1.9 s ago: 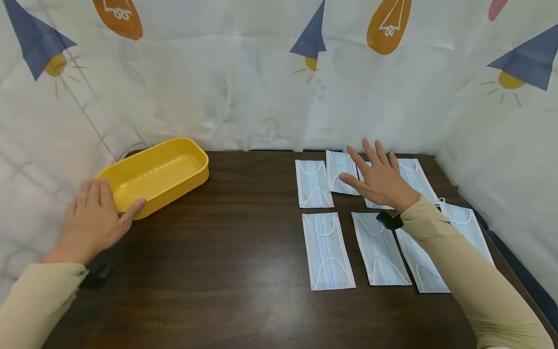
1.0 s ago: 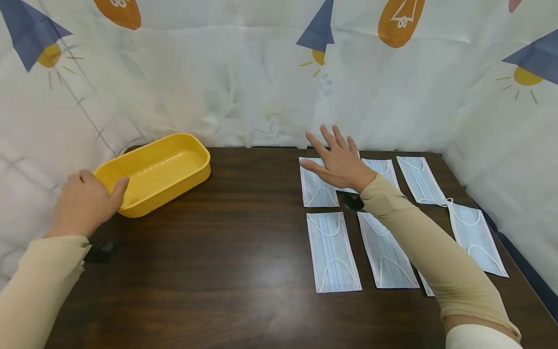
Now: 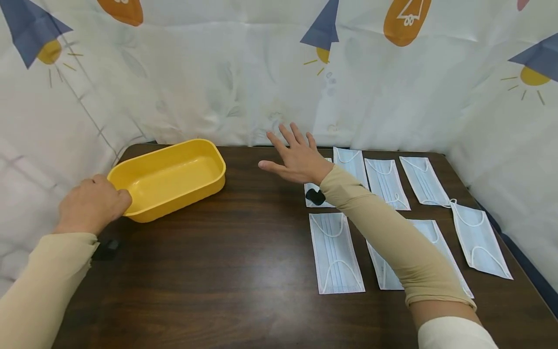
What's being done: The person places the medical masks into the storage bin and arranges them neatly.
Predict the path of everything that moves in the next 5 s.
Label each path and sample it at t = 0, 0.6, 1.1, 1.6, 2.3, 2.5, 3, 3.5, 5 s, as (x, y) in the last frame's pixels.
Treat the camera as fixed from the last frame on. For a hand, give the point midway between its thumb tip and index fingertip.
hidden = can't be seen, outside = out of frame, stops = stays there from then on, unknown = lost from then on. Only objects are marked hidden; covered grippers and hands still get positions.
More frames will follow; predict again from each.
yellow plastic storage bin: (167, 180) (170, 182) (174, 183) (180, 187) (186, 189) (186, 189) (190, 193) (194, 196) (212, 204)
left hand: (92, 200) (98, 195) (100, 191) (108, 189) (114, 189) (116, 190) (122, 192) (128, 193) (148, 199)

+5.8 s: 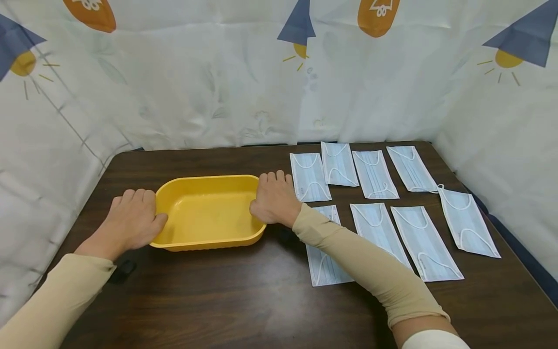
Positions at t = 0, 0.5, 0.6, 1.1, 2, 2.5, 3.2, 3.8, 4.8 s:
yellow plastic storage bin: (208, 212) (212, 217) (212, 220) (214, 227) stops
left hand: (143, 213) (145, 219) (145, 222) (146, 231) (153, 218) stops
right hand: (253, 197) (256, 201) (257, 203) (260, 208) (256, 196) (282, 179) (311, 188) (324, 198) (328, 214)

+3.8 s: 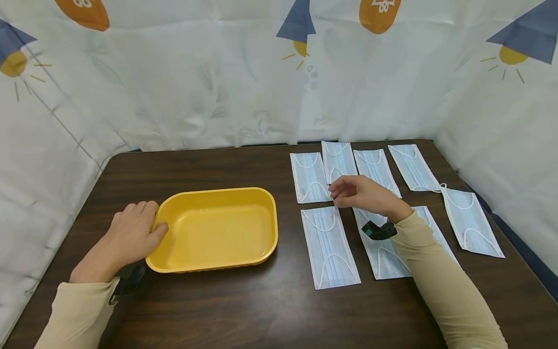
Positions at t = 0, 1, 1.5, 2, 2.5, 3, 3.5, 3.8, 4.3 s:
light blue medical mask: (330, 247) (330, 247) (337, 252) (337, 249) (338, 236) (336, 240) (334, 231) stops
right hand: (325, 199) (330, 215) (329, 216) (324, 211) (322, 205) (324, 220) (320, 211) (324, 212) (321, 206)

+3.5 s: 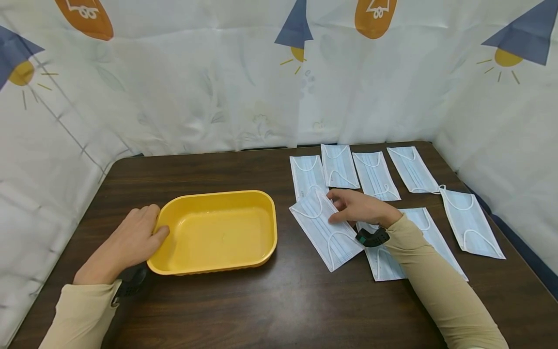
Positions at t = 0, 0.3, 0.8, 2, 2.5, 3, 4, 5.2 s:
light blue medical mask: (326, 230) (326, 228) (325, 224) (326, 212) (326, 208) (323, 202) (304, 195) (271, 190)
right hand: (319, 213) (323, 215) (320, 208) (325, 193) (326, 189) (323, 184) (301, 177) (266, 175)

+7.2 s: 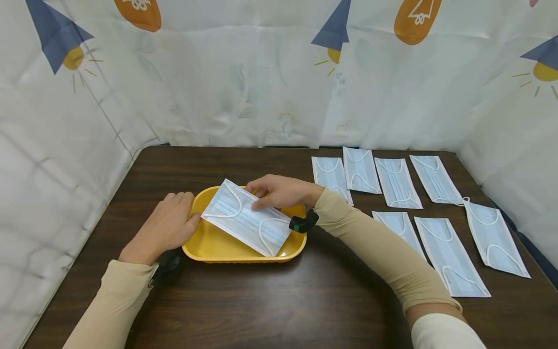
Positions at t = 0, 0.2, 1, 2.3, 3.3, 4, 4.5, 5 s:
light blue medical mask: (248, 218) (245, 224) (246, 235) stops
right hand: (238, 206) (235, 213) (232, 227) (233, 203) (263, 182) (297, 158) (314, 157) (326, 160)

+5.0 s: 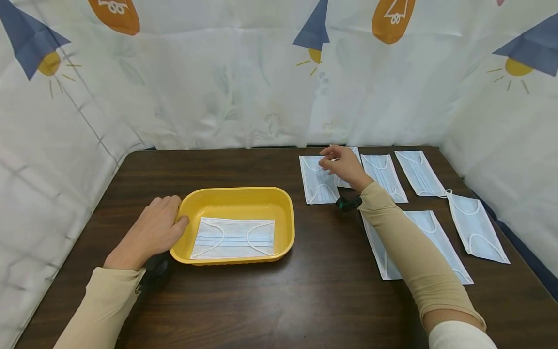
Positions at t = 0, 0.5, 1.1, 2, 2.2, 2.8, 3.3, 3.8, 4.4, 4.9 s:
right hand: (313, 158) (318, 164) (321, 168) (320, 171) (318, 171) (317, 170) (314, 171) (316, 174) (316, 178) (315, 172)

